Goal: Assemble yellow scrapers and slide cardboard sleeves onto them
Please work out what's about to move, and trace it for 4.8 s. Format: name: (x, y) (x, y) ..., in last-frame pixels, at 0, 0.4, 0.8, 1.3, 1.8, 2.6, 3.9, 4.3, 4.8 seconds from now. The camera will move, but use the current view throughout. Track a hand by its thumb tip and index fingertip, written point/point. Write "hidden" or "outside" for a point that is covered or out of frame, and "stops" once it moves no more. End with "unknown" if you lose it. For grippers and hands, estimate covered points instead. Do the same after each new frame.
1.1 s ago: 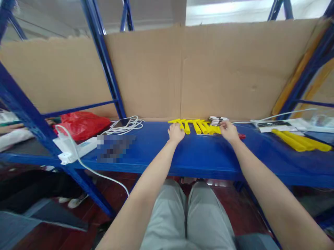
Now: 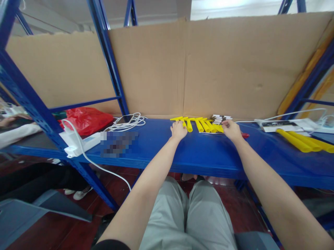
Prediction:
yellow T-shaped scraper handle: (177, 121) (177, 121) (177, 121) (177, 121) (177, 121) (175, 121) (175, 112) (173, 112) (177, 121)
left hand: (183, 127)/(184, 123) (184, 127)/(184, 123) (183, 127)/(185, 123) (183, 127)/(185, 123) (184, 129)/(187, 126) (181, 127)/(177, 123) (177, 114)/(175, 112) (175, 119)/(173, 111) (178, 122)/(177, 118)
right hand: (223, 126)/(220, 124) (223, 126)/(220, 124) (223, 126)/(220, 124) (223, 126)/(220, 124) (224, 126)/(220, 124) (234, 129)/(233, 126) (233, 130)/(230, 127) (233, 131)/(229, 127) (231, 131)/(227, 129)

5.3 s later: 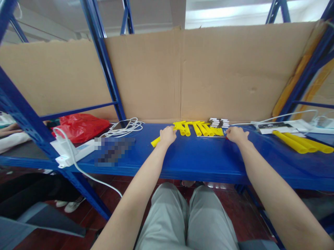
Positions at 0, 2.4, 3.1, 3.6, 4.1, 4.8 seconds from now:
yellow T-shaped scraper handle: (164, 137) (175, 137) stops
metal scraper blade: hidden (233, 131) (234, 131) (233, 130) (209, 121) (193, 133)
left hand: (174, 130)/(175, 128) (186, 137)/(186, 134) stops
right hand: (229, 133)/(225, 133) (230, 131)/(237, 130) (230, 131)/(239, 130) (228, 128)/(240, 130) (213, 122)/(212, 124) (197, 139)/(199, 140)

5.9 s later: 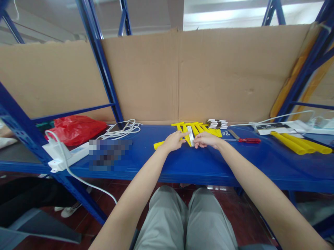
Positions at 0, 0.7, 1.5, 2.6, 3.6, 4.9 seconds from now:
metal scraper blade: (191, 136) (197, 141) (191, 132) (193, 135) (195, 140) (195, 140)
left hand: (184, 140)/(189, 133) (189, 142)/(196, 137) (184, 137)/(190, 132) (186, 138)/(191, 134) (189, 143)/(194, 138) (189, 143)/(193, 138)
right hand: (193, 142)/(194, 144) (192, 133)/(195, 137) (191, 136)/(194, 138) (214, 131)/(211, 132) (218, 134)/(218, 133) (199, 134)/(199, 130)

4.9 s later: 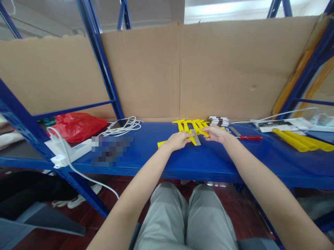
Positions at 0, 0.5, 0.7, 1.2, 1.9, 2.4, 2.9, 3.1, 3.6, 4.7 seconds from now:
yellow scraper clamp plate: (205, 133) (199, 133) (196, 134) (194, 135) (194, 137) (195, 136) (194, 137) (194, 137) (195, 137) (197, 138)
right hand: (200, 131)/(200, 128) (196, 129)/(200, 129) (194, 131)/(200, 131) (193, 132)/(199, 133) (193, 132)/(199, 133) (190, 135)/(197, 134) (189, 135)/(197, 134) (189, 135)/(198, 134) (191, 134)/(198, 133) (192, 129)/(198, 131)

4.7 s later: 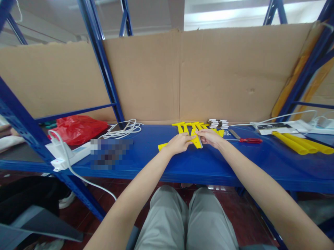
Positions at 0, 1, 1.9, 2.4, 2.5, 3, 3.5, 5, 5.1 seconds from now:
yellow T-shaped scraper handle: (178, 143) (176, 142) (174, 141) (178, 133) (180, 136) (182, 148) stops
yellow scraper clamp plate: (197, 140) (194, 138) (192, 137) (187, 118) (189, 118) (192, 134) (192, 134) (190, 131) (190, 131)
left hand: (191, 142)/(194, 140) (188, 139)/(191, 130) (184, 137)/(188, 130) (187, 123)/(188, 126) (190, 123)/(191, 126) (194, 138)/(194, 136) (194, 139)/(196, 137) (193, 136)/(193, 134) (192, 136)/(193, 133)

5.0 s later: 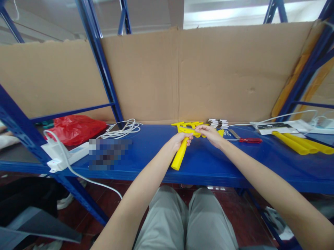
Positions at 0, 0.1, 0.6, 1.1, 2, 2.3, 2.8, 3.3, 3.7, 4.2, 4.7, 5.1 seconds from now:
red-handled screwdriver: (241, 140) (241, 140) (241, 140) (241, 140) (241, 140) (241, 140) (241, 140) (242, 139) (235, 117) (225, 127) (225, 129) (224, 130)
right hand: (195, 130)/(195, 131) (194, 130)/(195, 131) (193, 132)/(195, 133) (194, 133)/(195, 129) (197, 133)/(194, 127) (205, 129)/(202, 123) (247, 135)/(243, 134) (245, 141)/(245, 141) (238, 120)/(237, 119) (229, 128)/(227, 128) (228, 129)/(225, 129) (228, 130)/(224, 129)

